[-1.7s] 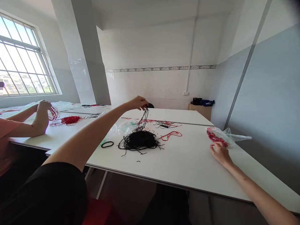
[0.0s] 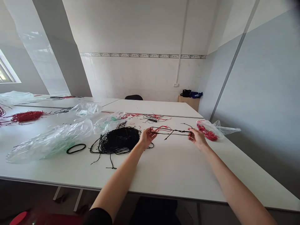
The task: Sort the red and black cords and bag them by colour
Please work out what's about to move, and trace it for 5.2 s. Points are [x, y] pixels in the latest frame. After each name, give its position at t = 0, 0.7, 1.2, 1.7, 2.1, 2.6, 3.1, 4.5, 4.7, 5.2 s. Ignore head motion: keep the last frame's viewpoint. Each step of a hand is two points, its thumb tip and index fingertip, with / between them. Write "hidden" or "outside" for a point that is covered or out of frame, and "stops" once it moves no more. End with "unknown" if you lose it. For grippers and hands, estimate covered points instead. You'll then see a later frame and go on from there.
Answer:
black knotted cord: [172, 132] hidden hidden hidden [165, 145] [152, 170] [160, 172] stops
small clear plastic bag with green print: [109, 122] [109, 122] [109, 122] [109, 122] [109, 122] [109, 122] [109, 122] [170, 153] [172, 147] [172, 141]
left hand: [151, 129]/[152, 130] [166, 138]/[168, 139] [160, 131]/[159, 136] [166, 137]/[165, 141] [156, 129]/[157, 132] [157, 138]/[158, 133] [100, 135]/[100, 132] [157, 132]/[155, 136] [154, 128]/[154, 130] [159, 132]/[154, 126]
right hand: [189, 129]/[189, 130] [184, 133]/[186, 127] [184, 133]/[181, 138] [177, 140]/[172, 141] [200, 125]/[197, 127] [173, 150]/[173, 141] [170, 155]/[169, 147] [181, 138]/[178, 138] [182, 136]/[181, 133] [187, 132]/[187, 127]

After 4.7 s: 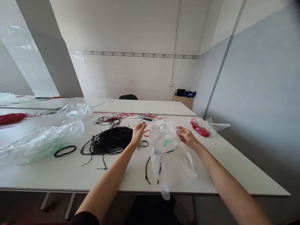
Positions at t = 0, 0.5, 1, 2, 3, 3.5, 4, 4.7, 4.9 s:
black knotted cord: [154, 161] [154, 161] [154, 161] [155, 153] [159, 139] [164, 138] [168, 134] [171, 133] [171, 133]
small clear plastic bag with green print: [166, 145] [166, 139] [170, 127] [165, 128] stops
left hand: [148, 127]/[148, 129] [153, 131]/[148, 125] [152, 130]/[150, 121] unknown
right hand: [176, 134]/[175, 131] [180, 130]/[181, 126] unknown

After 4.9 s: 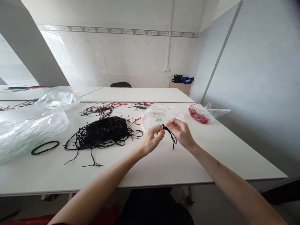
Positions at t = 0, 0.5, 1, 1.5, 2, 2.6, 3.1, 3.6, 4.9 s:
black knotted cord: [169, 133] [169, 133] [164, 133] [165, 133] [165, 141] [165, 135] [164, 137] [165, 136] [163, 133]
left hand: [163, 131]/[162, 138] [163, 133]/[163, 139] [160, 127]/[162, 132] [162, 131]/[163, 136] [161, 136]/[164, 143] [161, 133]/[163, 142] [160, 132]/[162, 142] [163, 128]/[164, 133] [161, 131]/[160, 136]
right hand: [168, 124]/[170, 129] [168, 124]/[171, 130] [165, 127]/[166, 130] [164, 128]/[165, 130] [164, 131]/[166, 136] [165, 129]/[167, 132] [166, 128]/[169, 132] [166, 126]/[167, 130] [165, 127]/[166, 132]

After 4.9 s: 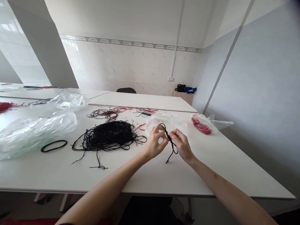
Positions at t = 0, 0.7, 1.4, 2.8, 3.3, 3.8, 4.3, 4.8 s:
black knotted cord: [170, 139] [170, 139] [169, 138] [166, 149] [160, 155] [161, 155] [172, 147] [176, 138]
left hand: [167, 138]/[166, 143] [167, 137]/[168, 143] [161, 130]/[161, 136] [165, 137]/[165, 131] [154, 128]/[153, 125] [160, 131]/[158, 127] [163, 138]/[164, 135] [164, 133]/[165, 140]
right hand: [171, 134]/[171, 139] [171, 133]/[172, 138] [172, 132]/[172, 135] [163, 147]/[164, 149] [168, 174]/[168, 175] [166, 137]/[165, 135] [186, 126]/[181, 129] [200, 123]/[193, 120]

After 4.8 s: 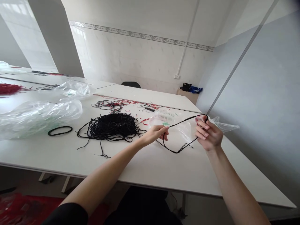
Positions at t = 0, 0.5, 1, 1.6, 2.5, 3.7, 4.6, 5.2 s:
black knotted cord: [180, 134] [186, 141] [178, 158] [176, 154] [176, 157] [174, 159] stops
black knotted cord: hidden hidden hidden hidden hidden [132, 80] [182, 137] [182, 136]
left hand: [169, 129]/[168, 136] [169, 155]/[173, 154] [173, 155]/[173, 150] [163, 159]/[162, 158] [171, 192]/[174, 163] [132, 70]/[133, 74] [175, 125]/[175, 131] [176, 126]/[174, 128]
right hand: [206, 121]/[200, 119] [199, 122]/[194, 119] [178, 138]/[179, 141] [193, 154]/[190, 153] [176, 175]/[174, 156] [188, 173]/[183, 161] [181, 124]/[180, 125] [185, 123]/[187, 122]

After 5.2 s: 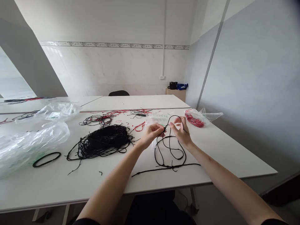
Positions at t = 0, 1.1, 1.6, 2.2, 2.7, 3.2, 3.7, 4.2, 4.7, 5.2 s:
black knotted cord: [172, 136] [170, 137] [160, 134] [159, 128] [166, 133] [168, 135] [168, 131] [170, 125] [175, 127] [204, 146]
left hand: [164, 128]/[163, 130] [163, 129]/[162, 130] [151, 121]/[151, 123] [148, 121]/[151, 124] [158, 133]/[155, 135] [167, 137]/[169, 129] [162, 126]/[161, 128] [139, 118]/[138, 120] [174, 125]/[176, 117] [206, 162]/[205, 168]
right hand: [172, 123]/[174, 121] [168, 129]/[169, 130] [164, 135]/[163, 138] [167, 128]/[165, 129] [180, 118]/[176, 116] [173, 124]/[169, 122] [180, 118]/[177, 116] [197, 111]/[193, 109] [175, 107]/[170, 104] [214, 79]/[205, 79]

